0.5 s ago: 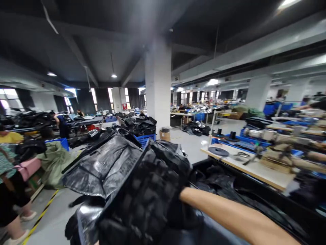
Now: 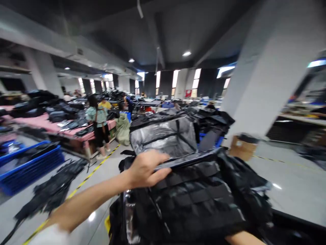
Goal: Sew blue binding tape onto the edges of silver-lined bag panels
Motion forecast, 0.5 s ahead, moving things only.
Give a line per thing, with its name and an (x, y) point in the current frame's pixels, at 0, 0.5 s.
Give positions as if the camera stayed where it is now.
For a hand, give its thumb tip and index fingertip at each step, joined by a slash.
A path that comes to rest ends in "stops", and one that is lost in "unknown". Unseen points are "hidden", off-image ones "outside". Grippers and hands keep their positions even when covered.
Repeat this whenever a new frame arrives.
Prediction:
black silver-lined bag panel: (196, 197) (189, 187)
left hand: (168, 170)/(169, 161) (179, 174)/(178, 159)

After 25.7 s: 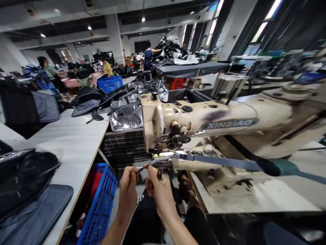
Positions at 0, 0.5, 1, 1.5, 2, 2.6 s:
blue binding tape: (216, 161) (223, 161) (221, 161) (221, 161) (218, 162) (207, 166)
small dark thread snips: (160, 174) (164, 174) (162, 174) (167, 173) (165, 175) (163, 175)
left hand: (134, 170)/(137, 174) (151, 161)/(150, 167) (151, 159)/(149, 165) (149, 156)/(143, 161) (142, 151)/(144, 156) (145, 157)/(145, 163)
right hand: (148, 166)/(145, 177) (150, 168)/(152, 185) (149, 168)/(153, 184) (156, 170)/(161, 181) (152, 171)/(158, 186) (151, 172)/(155, 185)

